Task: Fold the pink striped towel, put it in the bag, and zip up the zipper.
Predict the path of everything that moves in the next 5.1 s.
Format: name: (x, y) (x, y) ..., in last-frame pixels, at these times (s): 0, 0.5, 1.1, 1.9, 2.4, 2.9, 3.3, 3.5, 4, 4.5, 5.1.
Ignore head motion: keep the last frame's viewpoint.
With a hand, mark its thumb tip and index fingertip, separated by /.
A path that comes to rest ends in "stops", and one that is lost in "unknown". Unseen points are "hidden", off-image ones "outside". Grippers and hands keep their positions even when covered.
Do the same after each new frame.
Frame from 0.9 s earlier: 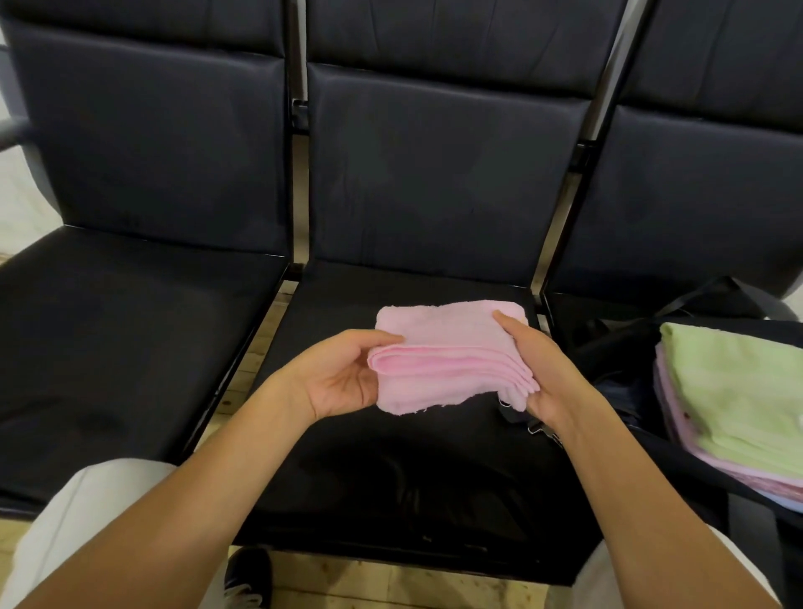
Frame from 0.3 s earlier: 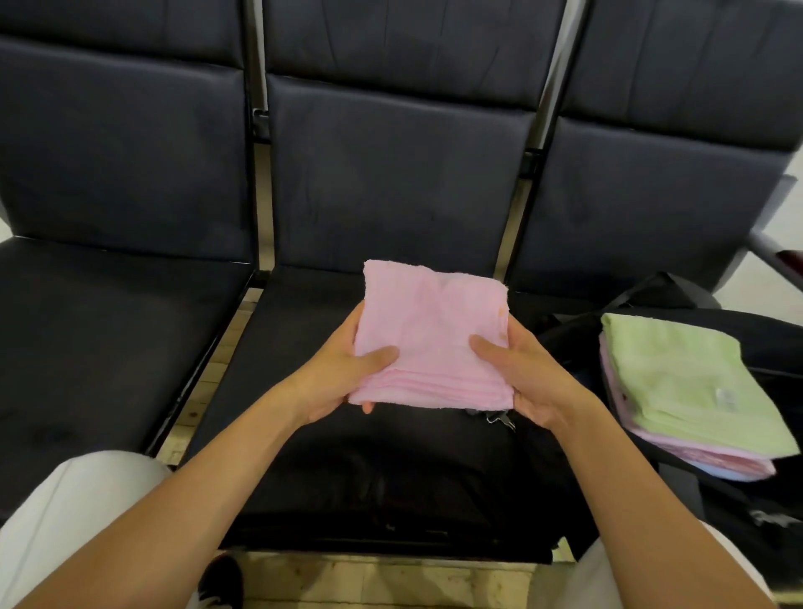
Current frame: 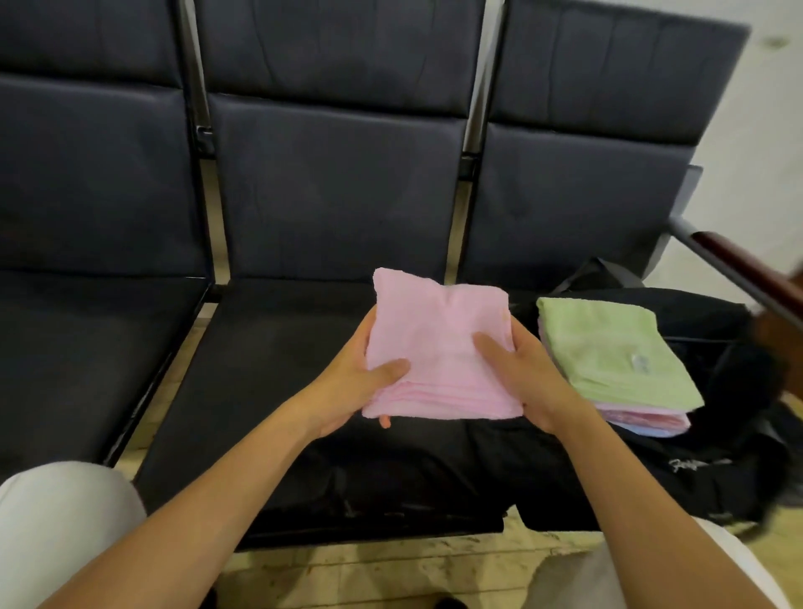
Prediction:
pink striped towel: (442, 348) (644, 339) (671, 331) (666, 338) (665, 337) (668, 342) (674, 353) (681, 354) (686, 357) (719, 345) (719, 345)
black duffel bag: (634, 421) (634, 421) (634, 421) (634, 421) (629, 423) (658, 402) (638, 414) (634, 414) (635, 414) (655, 412) (649, 407)
left hand: (416, 363)/(404, 300) (577, 349)/(562, 292) (616, 348)/(601, 334) (512, 361)/(527, 325) (503, 332)/(517, 306) (571, 250)/(559, 258) (566, 330)/(552, 323) (561, 376)/(555, 374) (584, 418)/(573, 414) (618, 374)/(628, 377) (543, 340)/(528, 342)
right hand: (475, 330)/(477, 308) (640, 326)/(638, 319) (668, 321)/(690, 302) (597, 345)/(600, 320) (596, 343)/(599, 319) (598, 347)/(592, 324) (627, 341)/(621, 340) (639, 346)/(627, 348) (629, 352)/(620, 335) (660, 357)/(687, 406) (663, 314)/(662, 345)

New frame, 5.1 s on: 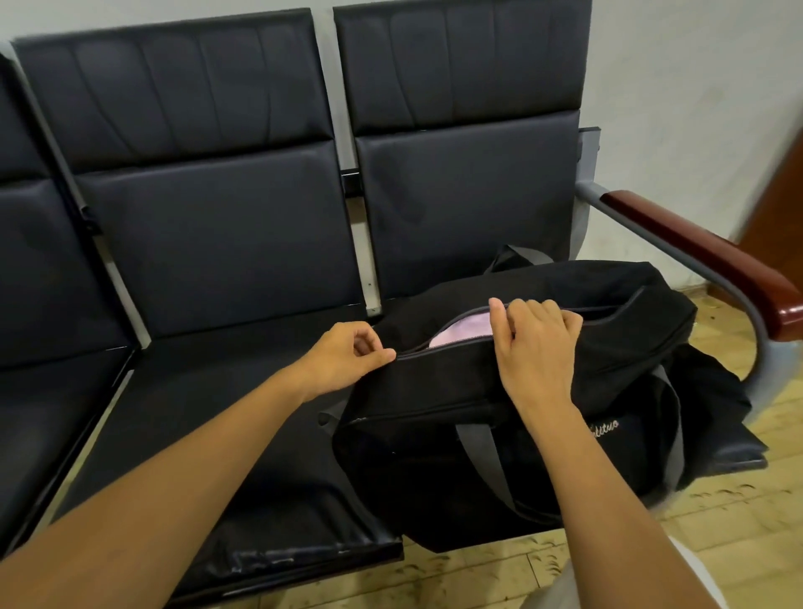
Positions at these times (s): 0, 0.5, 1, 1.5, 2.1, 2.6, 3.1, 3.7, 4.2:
black duffel bag: (514, 399) (514, 400) (502, 405) (486, 411) (487, 409) (488, 406) (512, 407) (516, 391) (540, 382)
left hand: (394, 352)/(383, 356) (368, 371)/(369, 388) (355, 366)/(356, 380) (365, 358)/(364, 369) (366, 381)/(371, 351) (357, 377)/(364, 373) (453, 350)/(448, 336) (490, 327)/(485, 320) (600, 312)/(597, 296)
right hand: (500, 302)/(509, 333) (404, 339)/(405, 337) (359, 372)/(360, 341) (365, 367)/(371, 371) (365, 348)/(363, 329) (448, 317)/(453, 306) (523, 312)/(516, 308) (591, 281)/(577, 278) (613, 284)/(608, 282)

